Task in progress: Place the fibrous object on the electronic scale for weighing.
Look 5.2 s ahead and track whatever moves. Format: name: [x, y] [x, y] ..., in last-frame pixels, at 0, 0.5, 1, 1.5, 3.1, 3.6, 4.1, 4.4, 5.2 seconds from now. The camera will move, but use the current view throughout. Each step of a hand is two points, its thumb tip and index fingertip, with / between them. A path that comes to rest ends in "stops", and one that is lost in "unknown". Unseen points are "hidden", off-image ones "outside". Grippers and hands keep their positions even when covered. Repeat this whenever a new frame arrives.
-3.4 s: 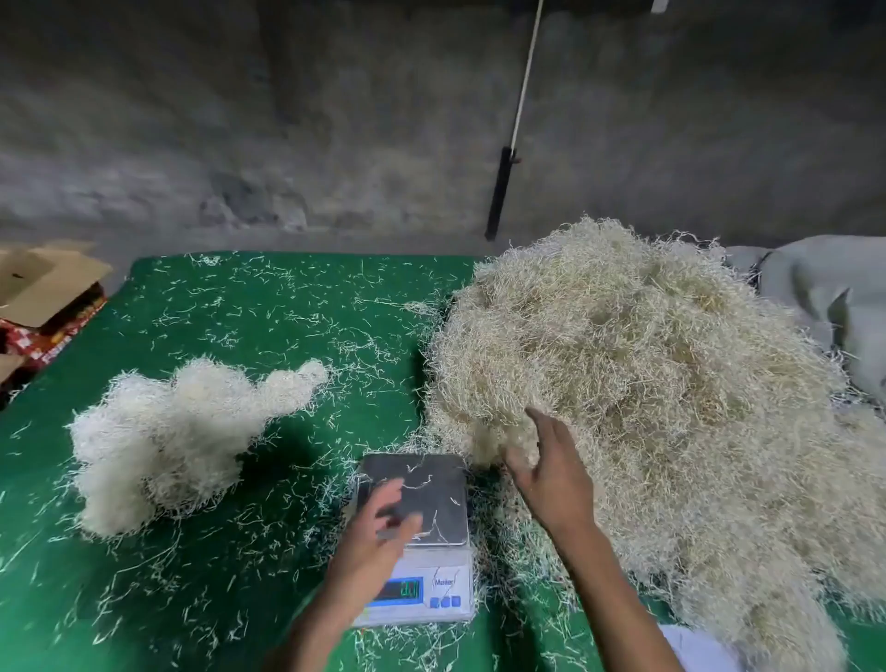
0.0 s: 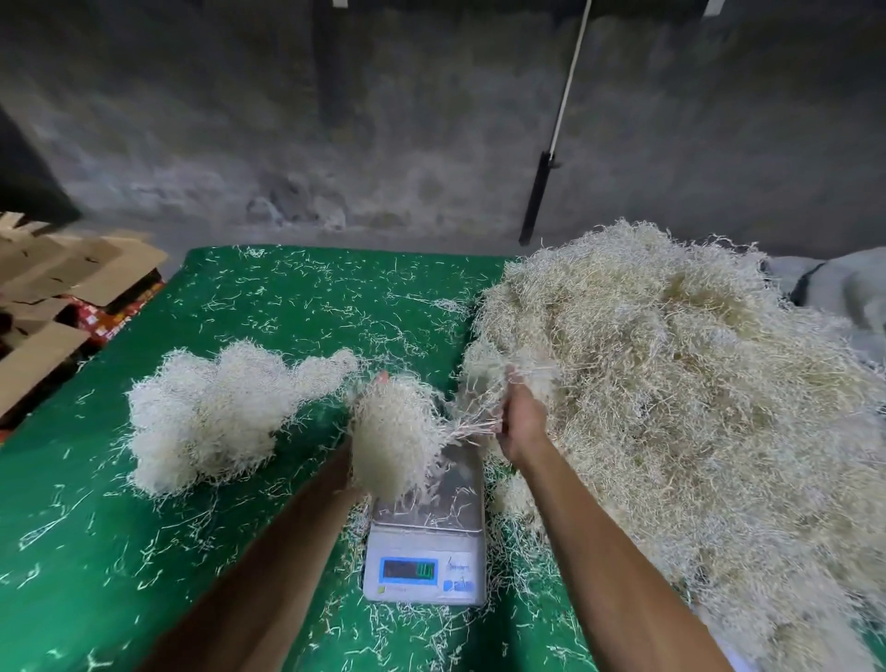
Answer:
clump of pale shredded fibers: hidden hidden [432, 472] [422, 481] [441, 441] [401, 434] [416, 451] [406, 436] [421, 475]
right hand: [508, 375]/[492, 396] [552, 409]/[570, 414] [465, 452]/[471, 426] [469, 497]/[478, 470] unknown

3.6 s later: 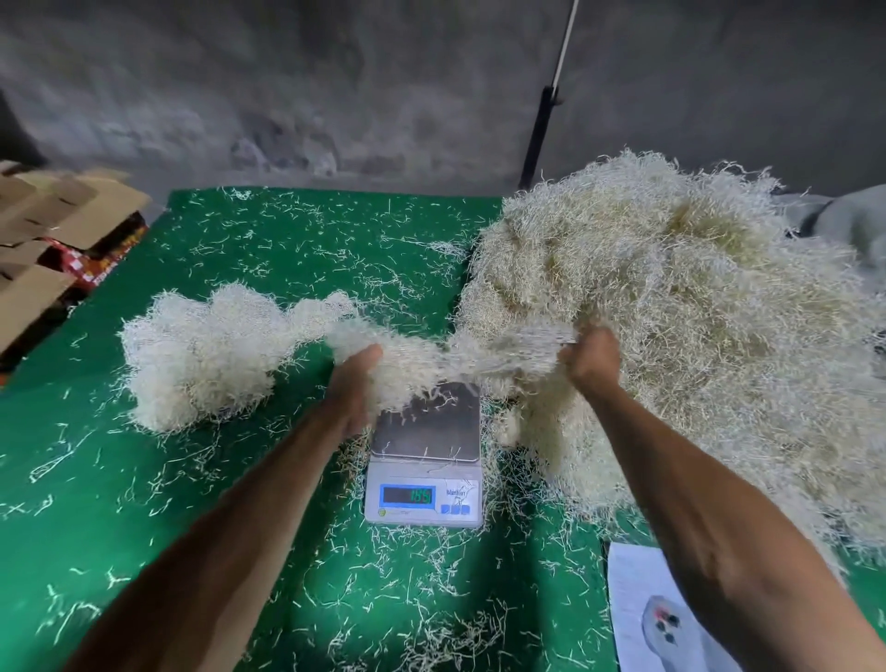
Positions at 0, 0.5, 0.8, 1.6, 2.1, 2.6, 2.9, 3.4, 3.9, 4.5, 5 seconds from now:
clump of pale shredded fibers: [397, 367] [413, 383] [402, 367] [418, 406] [427, 407] [417, 418] [417, 418] [417, 418] [421, 401] [449, 407] [389, 405]
left hand: [385, 350]/[386, 359] [397, 353]/[405, 364] [393, 368]/[389, 347] [409, 393]/[407, 400] [399, 397]/[384, 407] [369, 404]/[364, 424] [364, 410]/[359, 424] [371, 389]/[336, 396] [430, 369]/[407, 379] [449, 395]/[420, 394] [390, 398]/[387, 393]
right hand: [571, 355]/[573, 343] [502, 379]/[503, 370] [465, 407]/[464, 408] [448, 391]/[456, 378] [474, 394]/[484, 380] [482, 399]/[487, 401] [470, 410]/[489, 398] [468, 381]/[482, 385] [438, 388]/[433, 385] [552, 386]/[559, 378] [601, 428]/[602, 430]

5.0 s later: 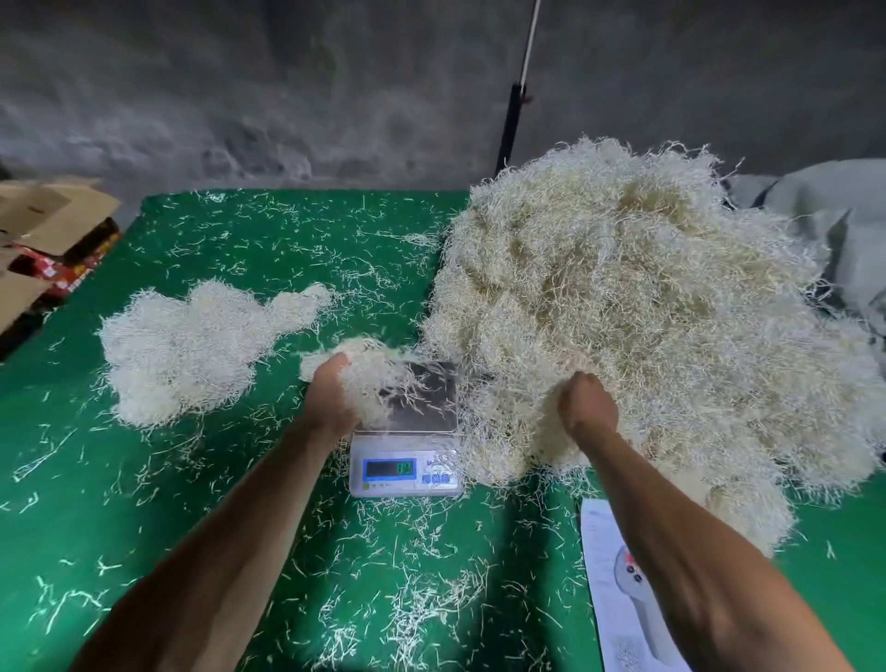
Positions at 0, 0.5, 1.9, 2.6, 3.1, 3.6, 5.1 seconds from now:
clump of pale shredded fibers: [365, 378] [408, 392] [397, 396] [397, 396] [396, 383] [368, 382] [399, 382]
left hand: [365, 371]/[362, 366] [412, 393]/[403, 379] [355, 379]/[348, 390] [367, 365]/[347, 376] [403, 366]/[397, 374] [377, 374]/[366, 381] [381, 362]/[370, 379]
right hand: [567, 392]/[569, 394] [464, 339]/[465, 343] [451, 364]/[465, 368] [436, 368]/[451, 374] [414, 358]/[416, 386] [544, 406]/[545, 408] [438, 368]/[454, 355]

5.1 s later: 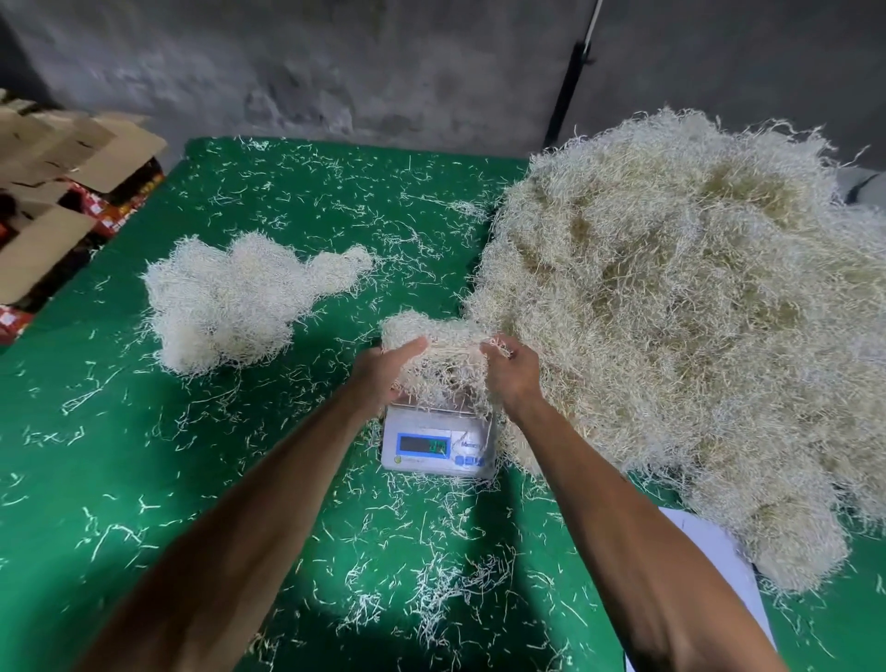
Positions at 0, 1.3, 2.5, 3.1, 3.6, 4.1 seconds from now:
clump of pale shredded fibers: [443, 360] [440, 371] [434, 359] [395, 374] [436, 364] [438, 354]
left hand: [430, 338]/[413, 354] [411, 356]/[385, 365] [425, 341]/[423, 338] [390, 343]/[402, 359] [433, 339]/[421, 349] [417, 370]/[416, 370]
right hand: [485, 350]/[501, 337] [502, 354]/[505, 352] [467, 332]/[461, 343] [585, 339]/[577, 343] [525, 324]/[533, 332] [469, 369]/[469, 374]

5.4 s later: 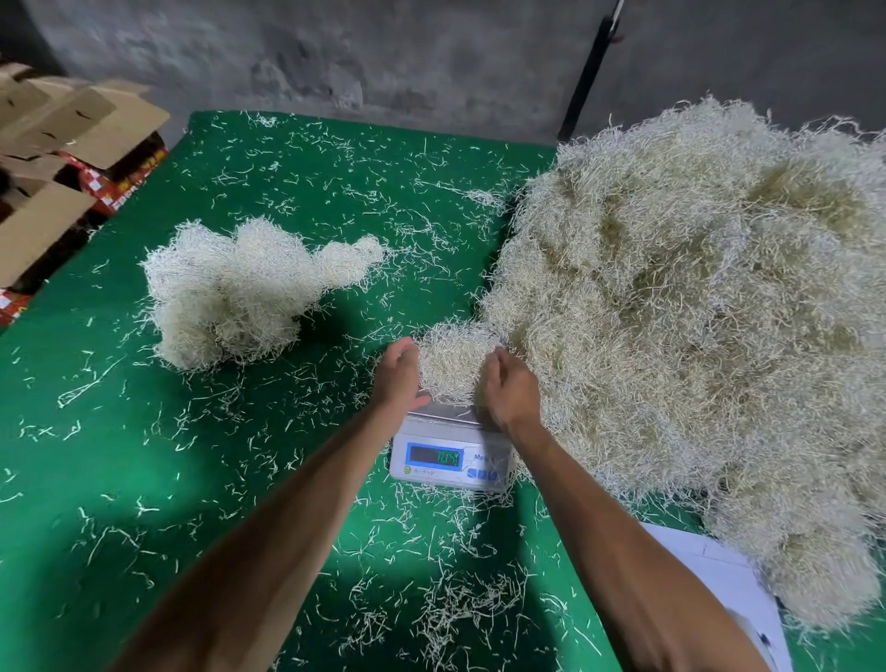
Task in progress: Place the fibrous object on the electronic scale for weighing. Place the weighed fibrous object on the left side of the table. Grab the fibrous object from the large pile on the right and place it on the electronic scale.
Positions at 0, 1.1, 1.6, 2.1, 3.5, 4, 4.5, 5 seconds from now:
clump of pale shredded fibers: [455, 363] hidden [381, 363] [469, 360] [381, 317] stops
clump of pale shredded fibers: hidden hidden hidden hidden hidden hidden [563, 416] [589, 334]
left hand: [413, 345]/[413, 339] [415, 332]/[430, 328] [366, 330]/[375, 344] unknown
right hand: [493, 356]/[484, 367] [411, 338]/[394, 322] [506, 376]/[519, 405] [460, 352]/[466, 335] [365, 311]/[396, 292] [512, 399]/[523, 361] [579, 381]/[583, 378] [564, 376]/[607, 323]

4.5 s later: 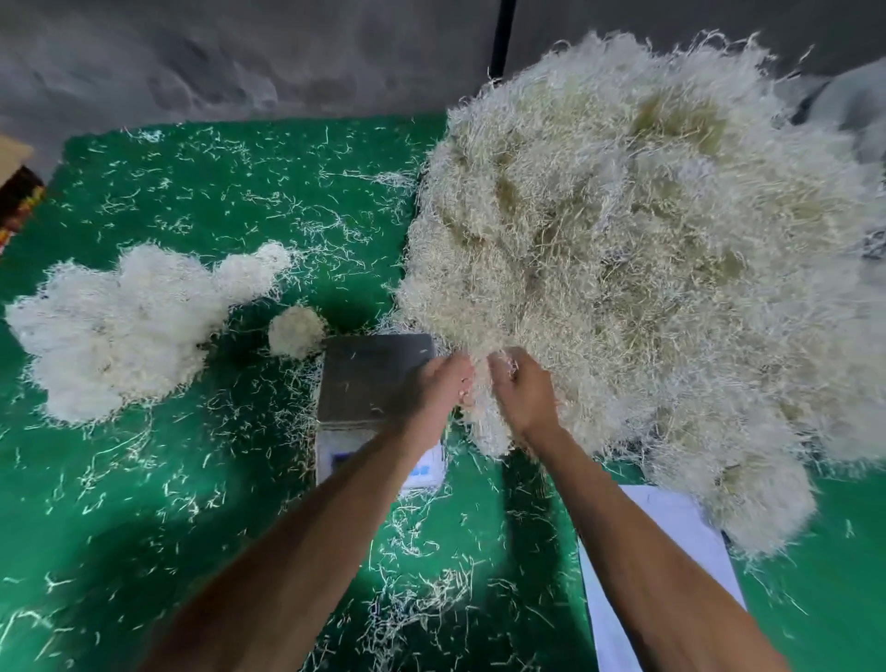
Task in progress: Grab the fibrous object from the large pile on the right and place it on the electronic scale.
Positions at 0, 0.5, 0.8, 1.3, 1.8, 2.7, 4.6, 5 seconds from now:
clump of pale shredded fibers: [483, 395] [480, 307] [455, 313] [449, 302] [418, 297] [326, 355] [363, 358] [365, 358]
left hand: [468, 348]/[473, 363] [492, 245]/[454, 265] [525, 313]/[472, 262] [473, 257]/[415, 241] [422, 253]/[384, 252] [312, 323]/[300, 337] [353, 356]/[338, 369] [354, 361]/[325, 354]
right hand: [494, 355]/[502, 350] [453, 359]/[499, 291] [530, 315]/[526, 304] [500, 291]/[500, 253] [491, 294]/[509, 284] [583, 247]/[555, 259] unknown

